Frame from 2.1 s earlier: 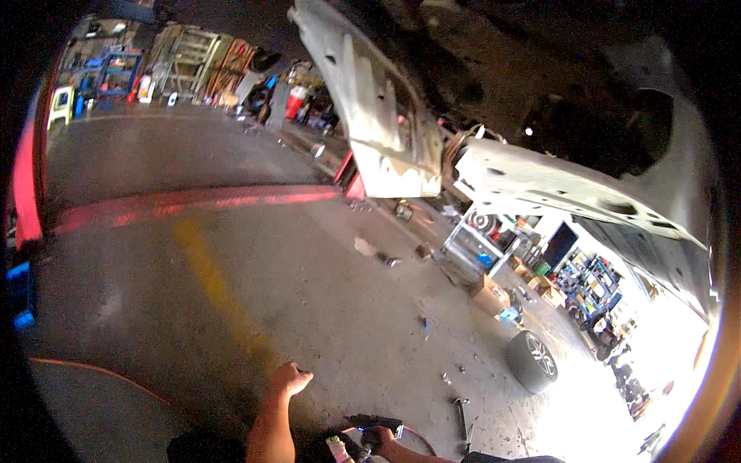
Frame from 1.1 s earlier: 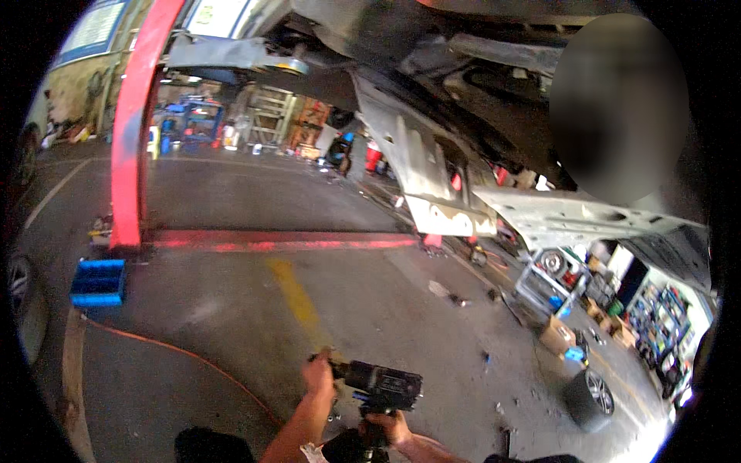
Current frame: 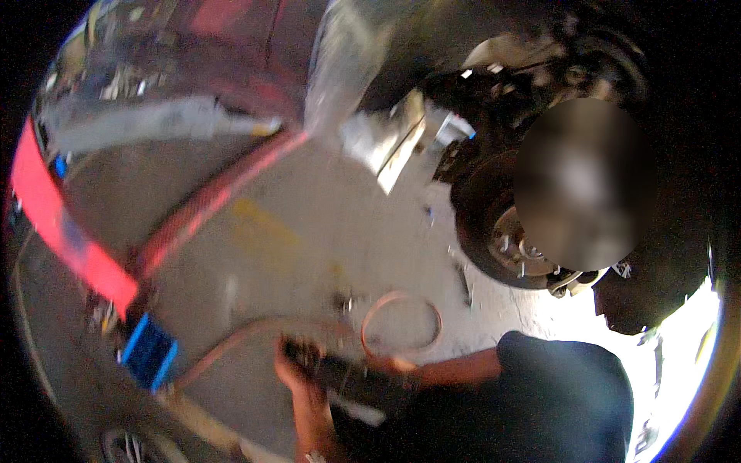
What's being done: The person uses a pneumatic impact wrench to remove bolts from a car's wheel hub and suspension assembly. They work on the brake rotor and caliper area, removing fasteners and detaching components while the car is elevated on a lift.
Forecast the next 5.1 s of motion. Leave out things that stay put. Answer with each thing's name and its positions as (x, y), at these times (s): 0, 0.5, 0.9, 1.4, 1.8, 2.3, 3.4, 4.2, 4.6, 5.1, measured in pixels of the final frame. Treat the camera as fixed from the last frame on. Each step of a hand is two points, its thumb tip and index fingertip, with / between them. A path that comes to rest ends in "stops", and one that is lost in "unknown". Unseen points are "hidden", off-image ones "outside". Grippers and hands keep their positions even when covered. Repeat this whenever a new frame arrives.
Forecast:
pneumatic impact wrench: (357, 382) (452, 349) (438, 348) (376, 345) (405, 287) (369, 259) (429, 155) (423, 163) (418, 154) (420, 160)
orange air hose: (401, 295) (419, 295) (454, 284) (492, 311) (488, 322) (338, 256) (384, 208) (378, 211) (377, 212) (383, 205)
black impact socket: hidden (350, 315) (366, 277) (350, 264) (376, 234) hidden hidden hidden hidden hidden
left hand: (284, 338)/(296, 346) (320, 285)/(349, 304) (353, 248)/(367, 272) (356, 235)/(358, 254) (390, 210)/(384, 219) (430, 177)/(423, 176) (444, 134)/(441, 128) (442, 131)/(430, 117) (483, 107)/(482, 102) (485, 111)/(483, 107)
right hand: (351, 374)/(346, 367) (427, 365)/(415, 359) (421, 373)/(404, 362) (345, 372)/(349, 359) (374, 289)/(368, 300) (387, 231)/(381, 248) (420, 153)/(408, 163) (413, 152)/(407, 163) stops

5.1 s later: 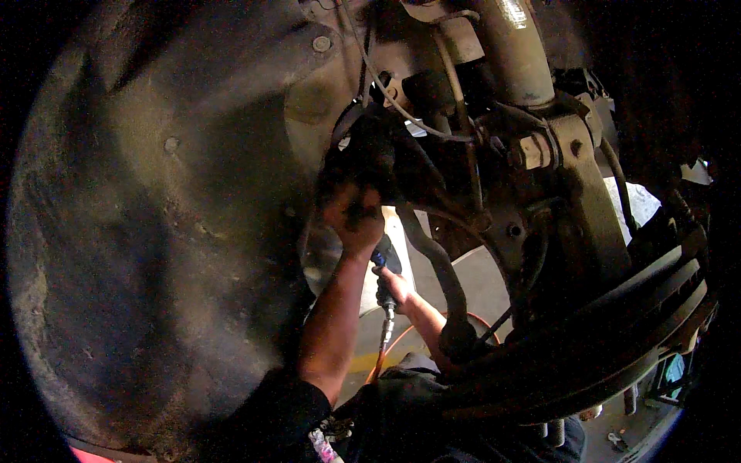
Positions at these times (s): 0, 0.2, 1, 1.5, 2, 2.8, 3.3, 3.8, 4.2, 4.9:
pneumatic impact wrench: (387, 262) (383, 262) (385, 254) (383, 256) (402, 268) (510, 419) outside outside outside outside
orange air hose: (399, 337) (397, 338) (400, 341) (398, 336) (376, 356) (381, 378) (386, 397) (476, 424) (525, 459) (591, 435)
open-end spanner: (354, 208) (354, 214) (344, 210) (321, 215) (306, 214) (326, 241) (378, 265) (363, 214) (365, 207) (378, 223)
black impact socket: hidden hidden hidden (363, 216) hidden hidden (573, 459) outside outside outside
left hand: (370, 185)/(364, 179) (368, 185)/(362, 182) (352, 184)/(350, 187) (339, 187)/(324, 186) (316, 194)/(316, 190) (328, 222)/(329, 211) (389, 254)/(377, 238) (365, 209)/(360, 208) (373, 210)/(362, 208) (383, 241)/(374, 240)
right hand: (375, 268)/(384, 280) (373, 270)/(381, 281) (376, 267)/(384, 281) (377, 271)/(385, 286) (419, 308)/(422, 322) (553, 408)/(542, 419) outside outside outside outside

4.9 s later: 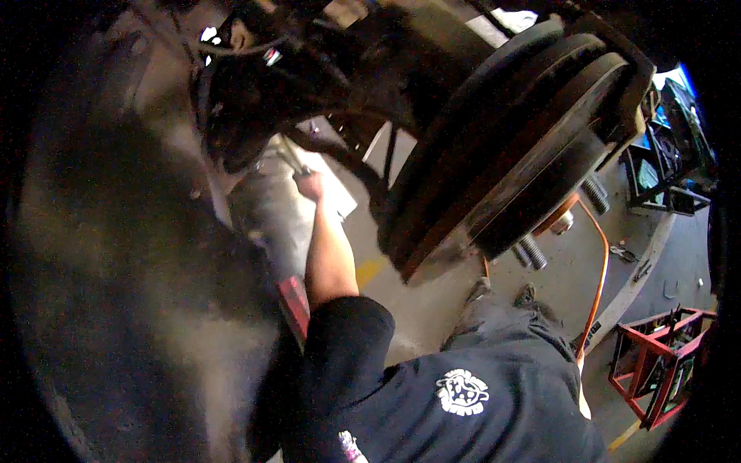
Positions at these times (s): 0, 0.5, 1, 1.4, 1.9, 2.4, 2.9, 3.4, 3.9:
pneumatic impact wrench: (585, 340) (570, 354) (600, 363) (612, 336) (664, 302) (671, 271) (660, 261) (662, 273) (641, 320)
orange air hose: (604, 255) (581, 187) (566, 180) (580, 196) (621, 210) (629, 162) (630, 147) (571, 158) (603, 181)
open-end spanner: (294, 157) (418, 278) (445, 382) hidden hidden hidden hidden hidden hidden
black impact socket: (595, 325) (580, 336) (609, 343) (619, 311) (655, 264) (651, 275) (602, 286) hidden hidden
left hand: (309, 171)/(301, 176) (407, 225)/(409, 231) (440, 331)/(439, 337) (448, 340)/(446, 343) (609, 298)/(608, 288) (668, 289)/(668, 275) (597, 275)/(597, 278) (510, 301)/(507, 302) (535, 282)/(526, 277)
right hand: (581, 340)/(573, 343) (570, 359)/(561, 362) (601, 362)/(594, 369) (613, 336)/(604, 346) (646, 323)/(642, 324) (661, 300)/(661, 289) (657, 289)/(656, 276) (663, 276)/(660, 283) (643, 324)/(638, 329)

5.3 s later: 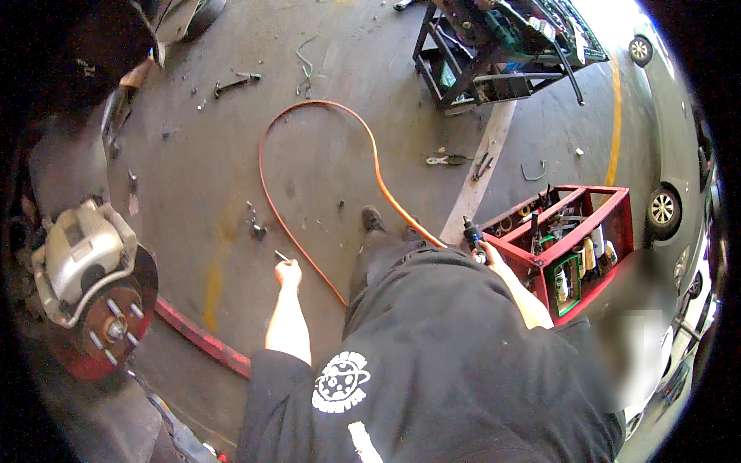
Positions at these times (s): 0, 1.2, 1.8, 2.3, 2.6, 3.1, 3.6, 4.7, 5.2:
pneumatic impact wrench: (474, 237) (501, 190) (501, 204) (485, 202) (491, 201) (521, 175) (597, 102) (556, 13) (562, 18)
orange air hose: (336, 104) (419, 74) (402, 48) (371, 48) (370, 46) (409, 42) (484, 7) outside outside
black impact socket: hidden hidden outside outside outside outside (341, 83) hidden hidden
left hand: (295, 260)/(291, 262) (333, 144)/(335, 142) outside outside outside outside (353, 78)/(349, 78) outside unknown
right hand: (478, 241)/(474, 248) (494, 197)/(486, 203) (492, 220)/(484, 218) (476, 224)/(467, 222) (484, 224)/(476, 223) (514, 189)/(507, 193) (577, 118)/(572, 124) (559, 17)/(554, 20) (566, 38)/(561, 40)

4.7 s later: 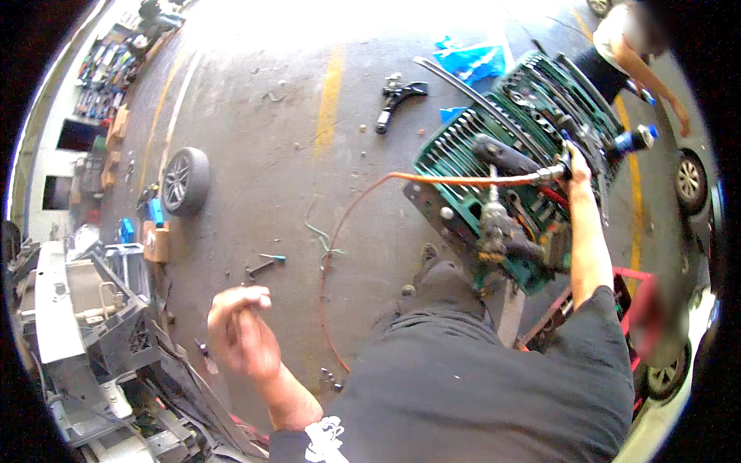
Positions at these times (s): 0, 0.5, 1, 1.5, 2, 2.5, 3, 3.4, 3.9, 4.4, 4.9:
pneumatic impact wrench: (567, 153) (571, 138) (466, 68) hidden hidden hidden hidden hidden hidden hidden hidden
orange air hose: (388, 177) (347, 156) (224, 103) hidden hidden hidden hidden hidden hidden hidden hidden
cigarette: hidden hidden (187, 102) (161, 130) (174, 176) (156, 136) (151, 112) (150, 82) (151, 57) (167, 48) (163, 21)
left hand: (245, 323)/(242, 298) (139, 272)/(230, 276) (193, 119)/(185, 101) (165, 135)/(162, 129) (174, 176)/(175, 177) (156, 135)/(157, 137) (151, 110)/(151, 113) (158, 94)/(158, 96) (151, 57)/(151, 58) (168, 46)/(167, 49) (164, 21)/(164, 22)
right hand: (567, 139)/(561, 142) (578, 158)/(572, 160) (410, 103)/(416, 89) (308, 159)/(319, 161) (181, 27)/(183, 22) (117, 37)/(115, 39) (128, 22)/(126, 23) (136, 14)/(133, 14) (150, 2)/(148, 2) outside (203, 3)/(203, 4)

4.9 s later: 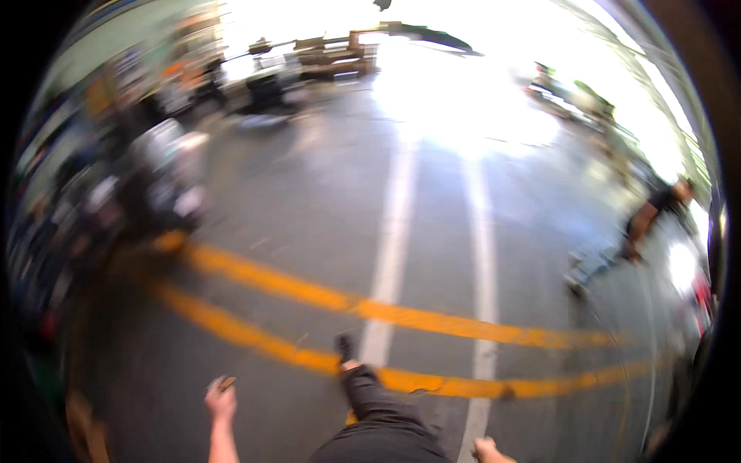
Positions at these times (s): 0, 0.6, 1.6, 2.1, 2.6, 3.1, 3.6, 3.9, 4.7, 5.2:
cigarette: (227, 381) hidden (177, 128) (145, 131) (116, 141) (99, 138) (86, 169) (77, 183) (63, 200) (39, 218)
left hand: (232, 388)/(226, 377) (216, 241)/(215, 243) (180, 128)/(178, 128) (148, 130)/(146, 131) (119, 139)/(117, 141) (101, 138)/(99, 138) (87, 167)/(87, 169) (77, 182)/(77, 184) (63, 199)/(62, 203) (39, 217)/(39, 219)
right hand: (473, 439)/(471, 440) (318, 181)/(324, 185) (248, 86)/(249, 87) (207, 124)/(210, 125) (149, 114)/(149, 115) (142, 135)/(144, 136) (106, 136)/(107, 137) (107, 148)/(108, 149) (65, 173)/(66, 173) (52, 186)/(54, 187)

